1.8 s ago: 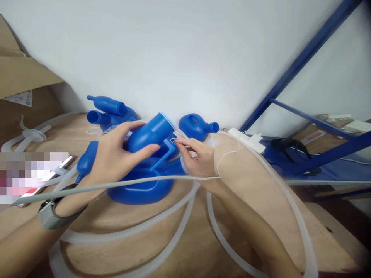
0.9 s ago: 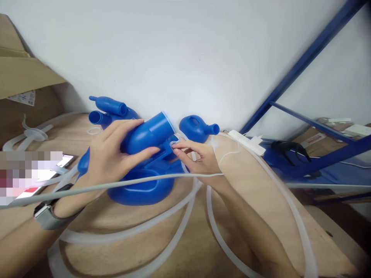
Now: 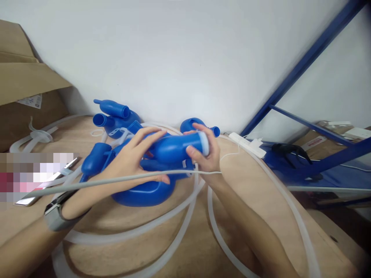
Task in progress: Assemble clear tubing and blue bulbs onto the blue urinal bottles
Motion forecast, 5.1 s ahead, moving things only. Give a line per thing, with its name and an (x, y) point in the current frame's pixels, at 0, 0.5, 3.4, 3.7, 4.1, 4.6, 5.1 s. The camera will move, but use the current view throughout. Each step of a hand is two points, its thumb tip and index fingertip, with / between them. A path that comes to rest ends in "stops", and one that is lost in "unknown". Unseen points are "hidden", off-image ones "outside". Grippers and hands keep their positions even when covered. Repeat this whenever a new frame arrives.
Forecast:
blue bulb with white cap: (176, 148) (266, 111) hidden hidden (236, 162) stops
blue urinal bottle: (144, 188) (145, 187) (229, 190) stops
clear tube with cap and connector: (296, 212) (296, 212) (296, 212) (297, 206) (315, 210) (335, 225) (328, 229)
left hand: (170, 177)/(167, 130) (143, 171)/(151, 163) (110, 168)/(116, 159) (112, 168)/(117, 160) (121, 165)/(125, 155) (200, 178)/(198, 150) (221, 151)/(223, 142)
right hand: (189, 145)/(194, 123) (292, 114)/(288, 109) (214, 159)/(211, 144) (213, 157)/(213, 143) (219, 142)/(219, 138) (236, 130)/(241, 127) (219, 160)/(220, 158)

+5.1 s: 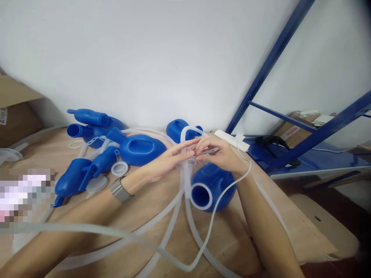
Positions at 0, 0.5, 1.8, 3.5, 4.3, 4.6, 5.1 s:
clear tube with cap and connector: (275, 210) (267, 220) (261, 277) (260, 270) (260, 268) (259, 264) (259, 265)
left hand: (196, 149)/(201, 140) (183, 149)/(191, 155) (192, 165)/(192, 154) (194, 164)/(189, 147) (188, 178)/(187, 156) (189, 178)/(189, 156) (187, 178)/(187, 157)
right hand: (195, 158)/(197, 156) (223, 205)/(198, 174) (218, 187)/(222, 173) (216, 188)/(231, 164) (218, 186)/(216, 172) stops

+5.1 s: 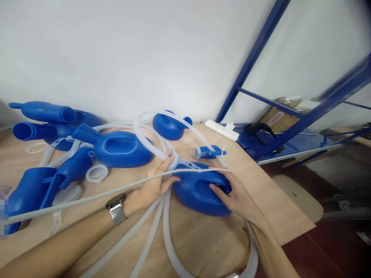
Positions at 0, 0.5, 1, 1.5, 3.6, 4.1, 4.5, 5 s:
blue bulb with white cap: (209, 152) (209, 152) (209, 152) (206, 152) (230, 113) (192, 128) (179, 144) (166, 166)
blue urinal bottle: (203, 192) (202, 191) (199, 183) (196, 183) (200, 179) stops
clear tube with cap and connector: (252, 261) (256, 266) (254, 264) (252, 262) (234, 263) (219, 257) (212, 256) (203, 256)
left hand: (176, 177)/(174, 155) (179, 176)/(176, 152) (174, 164)/(173, 141) (173, 161)/(173, 140) (131, 235)/(139, 243) (123, 225)/(124, 181) unknown
right hand: (210, 183)/(208, 169) (210, 180)/(217, 155) (210, 156)/(217, 138) (208, 157)/(206, 151) (250, 108)/(223, 111) (205, 128)/(195, 120) (189, 144)/(180, 125) (166, 181)/(168, 157)

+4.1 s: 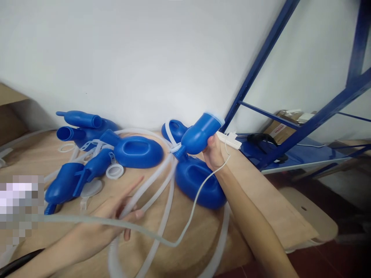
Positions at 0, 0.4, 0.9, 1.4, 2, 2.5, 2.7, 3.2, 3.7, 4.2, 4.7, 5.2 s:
blue bulb with white cap: (198, 134) (187, 148) (176, 166) (181, 154) (190, 145) (195, 141) (195, 142) (190, 145) (190, 149) (189, 150) stops
clear tube with cap and connector: (221, 247) (215, 248) (208, 249) (207, 249) (210, 243) (212, 240) (212, 239) (208, 237) stops
right hand: (209, 134)/(200, 128) (196, 146)/(188, 131) (176, 177)/(177, 159) (178, 161)/(187, 149) (186, 160)/(196, 138) (193, 156)/(199, 136) (192, 157)/(198, 138) (191, 161)/(197, 131) (211, 160)/(201, 137) (198, 158)/(198, 142) (196, 164)/(200, 144) (194, 162)/(199, 142)

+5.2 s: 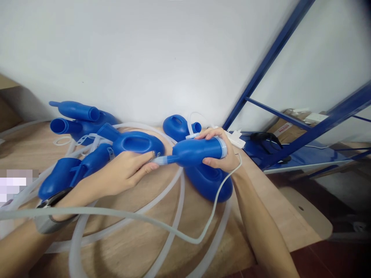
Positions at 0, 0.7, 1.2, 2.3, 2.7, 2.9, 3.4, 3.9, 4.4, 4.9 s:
blue bulb with white cap: (196, 152) (195, 153) (194, 154) (193, 155) (192, 156) (192, 155) (192, 155) (190, 156) (190, 157) (193, 150)
clear tube with cap and connector: (215, 246) (216, 247) (217, 248) (220, 249) (220, 250) (220, 250) (219, 250) (220, 250) (221, 251) (221, 260)
left hand: (158, 161)/(143, 171) (158, 163)/(142, 174) (159, 165)/(143, 175) (158, 167)/(147, 178) (158, 168)/(146, 178) (157, 168)/(146, 178) (158, 168)/(150, 176) (158, 168)/(149, 177) (159, 168)/(153, 174) (164, 159)/(148, 172)
right hand: (200, 163)/(206, 141) (199, 163)/(206, 143) (199, 165)/(205, 144) (197, 167)/(203, 145) (196, 168)/(202, 145) (196, 168)/(202, 145) (196, 169)/(202, 144) (193, 171)/(200, 145) (191, 170)/(199, 146) (197, 158)/(201, 135)

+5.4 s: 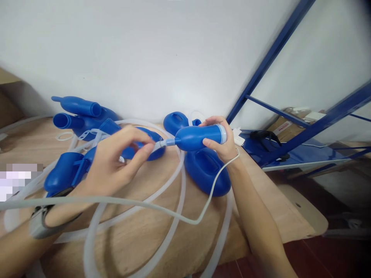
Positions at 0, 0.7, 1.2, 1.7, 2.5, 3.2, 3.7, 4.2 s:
blue bulb with white cap: (198, 138) (200, 134) (196, 137) (193, 141) (192, 140) (189, 141) (187, 139) (181, 141)
clear tube with cap and connector: (220, 244) (208, 246) (207, 245) (199, 244) (191, 236) (193, 238) stops
left hand: (155, 149)/(157, 150) (162, 147)/(169, 146) (162, 147)/(166, 147) (152, 138)/(161, 138) (160, 138)/(159, 153) (157, 140)/(154, 143) (155, 139)/(149, 138) (154, 138)/(149, 140)
right hand: (200, 143)/(207, 122) (207, 138)/(210, 120) (202, 143)/(205, 123) (195, 154)/(203, 132) (192, 155)/(202, 135) (188, 155)/(198, 137) (188, 150)/(198, 133) (182, 152)/(191, 138)

